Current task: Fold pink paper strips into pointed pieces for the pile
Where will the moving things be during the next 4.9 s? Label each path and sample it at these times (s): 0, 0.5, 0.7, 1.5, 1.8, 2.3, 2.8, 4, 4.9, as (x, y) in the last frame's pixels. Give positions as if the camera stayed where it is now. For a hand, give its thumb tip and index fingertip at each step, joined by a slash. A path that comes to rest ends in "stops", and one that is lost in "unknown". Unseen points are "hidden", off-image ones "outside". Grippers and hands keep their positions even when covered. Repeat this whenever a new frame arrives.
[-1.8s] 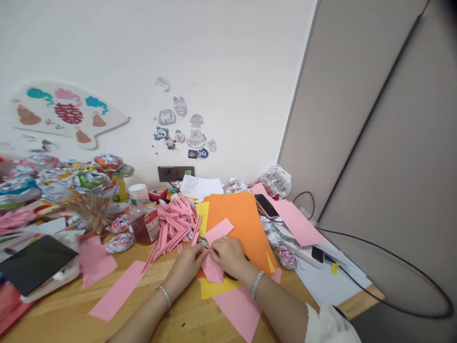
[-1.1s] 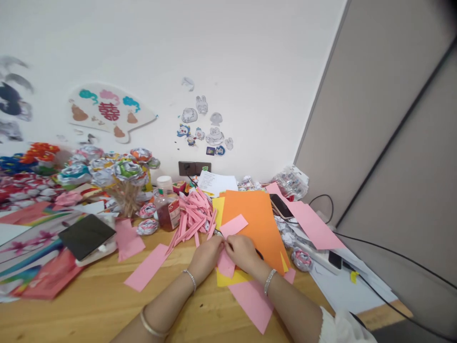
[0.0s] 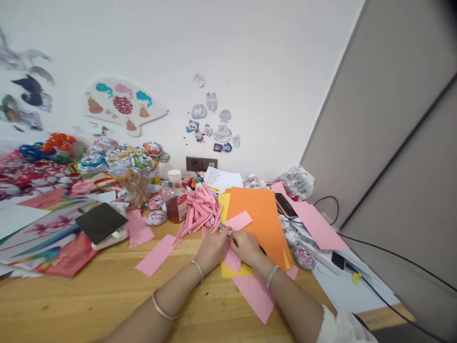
small pink paper piece: (231, 256) (230, 257) (229, 258) (235, 247) (235, 246) (231, 232) (229, 226) (228, 233) (230, 236)
left hand: (226, 237)/(231, 230) (226, 237)/(229, 235) (225, 238)/(228, 236) (226, 235)/(225, 241) (226, 234)/(224, 241) (221, 226)/(219, 234) (222, 224)/(220, 228) (226, 223)/(225, 231) (230, 231)/(227, 234)
right hand: (232, 239)/(233, 243) (232, 240)/(231, 242) (230, 240)/(230, 242) (235, 232)/(239, 237) (246, 219)/(248, 225) (239, 225)/(241, 228) (238, 224)/(239, 228) (238, 228)/(230, 227) (232, 231)/(231, 232)

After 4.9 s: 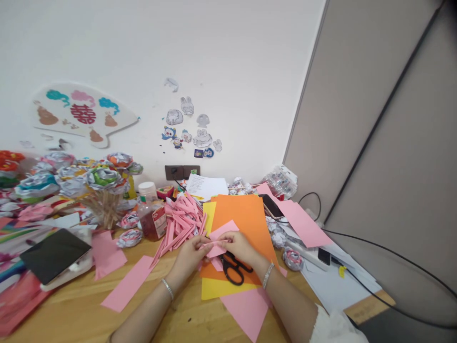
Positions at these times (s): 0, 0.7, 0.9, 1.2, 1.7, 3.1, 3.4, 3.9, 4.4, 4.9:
small pink paper piece: (216, 249) (218, 249) (217, 253) (216, 250) (214, 249) (208, 244) (210, 239) (214, 239) (214, 239) (215, 245)
left hand: (214, 243)/(212, 246) (215, 245)/(212, 250) (215, 248)/(213, 252) (216, 246)/(212, 252) (214, 245)/(213, 248) (211, 240)/(212, 236) (204, 234)/(202, 231) (209, 237)/(209, 235) (207, 237)/(207, 236) (214, 242)/(214, 247)
right hand: (217, 243)/(216, 244) (223, 242)/(227, 247) (222, 244)/(225, 249) (223, 240)/(227, 244) (223, 238)/(227, 244) (212, 261)/(214, 262) (217, 239)/(218, 243) (220, 236)/(219, 233) (222, 235)/(219, 234) (221, 243)/(215, 242)

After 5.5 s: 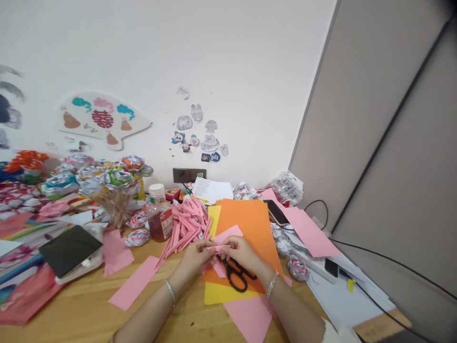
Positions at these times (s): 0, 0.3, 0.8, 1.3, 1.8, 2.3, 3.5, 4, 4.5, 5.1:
right hand: (219, 248)/(221, 251) (220, 250)/(220, 252) (223, 249)/(222, 253) (226, 248)/(226, 252) (229, 246)/(229, 252) (229, 246)/(231, 250) (223, 249)/(223, 251) (223, 248)/(220, 246) (222, 246)/(223, 248) (220, 248)/(221, 254)

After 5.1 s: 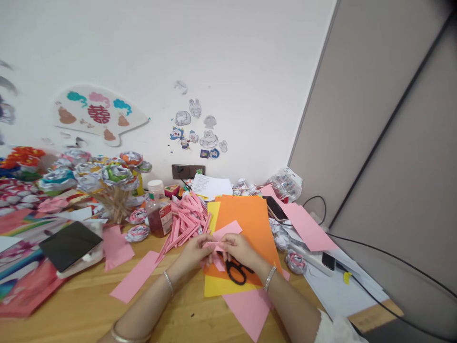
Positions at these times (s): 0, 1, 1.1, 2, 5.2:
left hand: (218, 244)/(217, 247) (217, 246)/(213, 254) (216, 246)/(213, 252) (210, 231)/(207, 238) (214, 271)/(217, 269)
right hand: (219, 243)/(220, 249) (218, 247)/(220, 243) (218, 248)/(221, 248) (211, 247)/(217, 257) (228, 240)/(225, 230)

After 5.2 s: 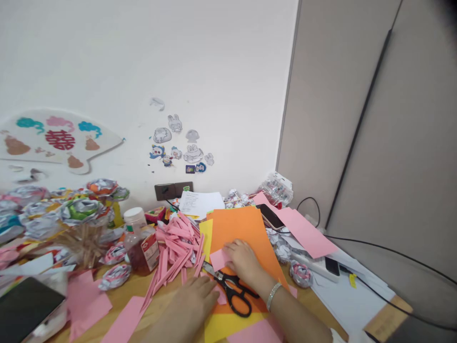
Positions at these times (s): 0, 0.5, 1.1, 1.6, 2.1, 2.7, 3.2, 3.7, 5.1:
small pink paper piece: hidden hidden (204, 277) (206, 286) (207, 279) (201, 280) (190, 223) hidden hidden
left hand: (214, 309)/(218, 305) (213, 295)/(214, 305) (210, 272)/(209, 277) (214, 281)/(213, 296) (203, 280)/(203, 280) unknown
right hand: (226, 264)/(222, 252) (226, 262)/(224, 250) (208, 275)/(205, 261) (212, 276)/(209, 273) (212, 277)/(210, 274) (215, 277)/(213, 277) (197, 230)/(195, 226) (182, 285)/(173, 275) (164, 272)/(166, 255)

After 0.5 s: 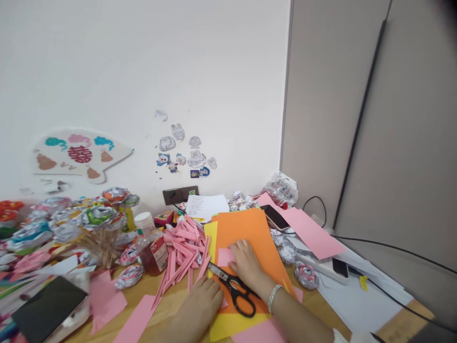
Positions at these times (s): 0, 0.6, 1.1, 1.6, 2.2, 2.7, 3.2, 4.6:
small pink paper piece: hidden (209, 277) (211, 285) (211, 278) (206, 279) (195, 225) hidden hidden
left hand: (218, 294)/(220, 304) (214, 272)/(214, 276) (218, 281)/(218, 294) (207, 279)/(208, 279) unknown
right hand: (231, 262)/(229, 251) (213, 275)/(209, 261) (217, 275)/(214, 273) (216, 277)/(215, 274) (219, 277)/(218, 277) (201, 231)/(200, 228) (190, 284)/(181, 275) (172, 271)/(173, 256)

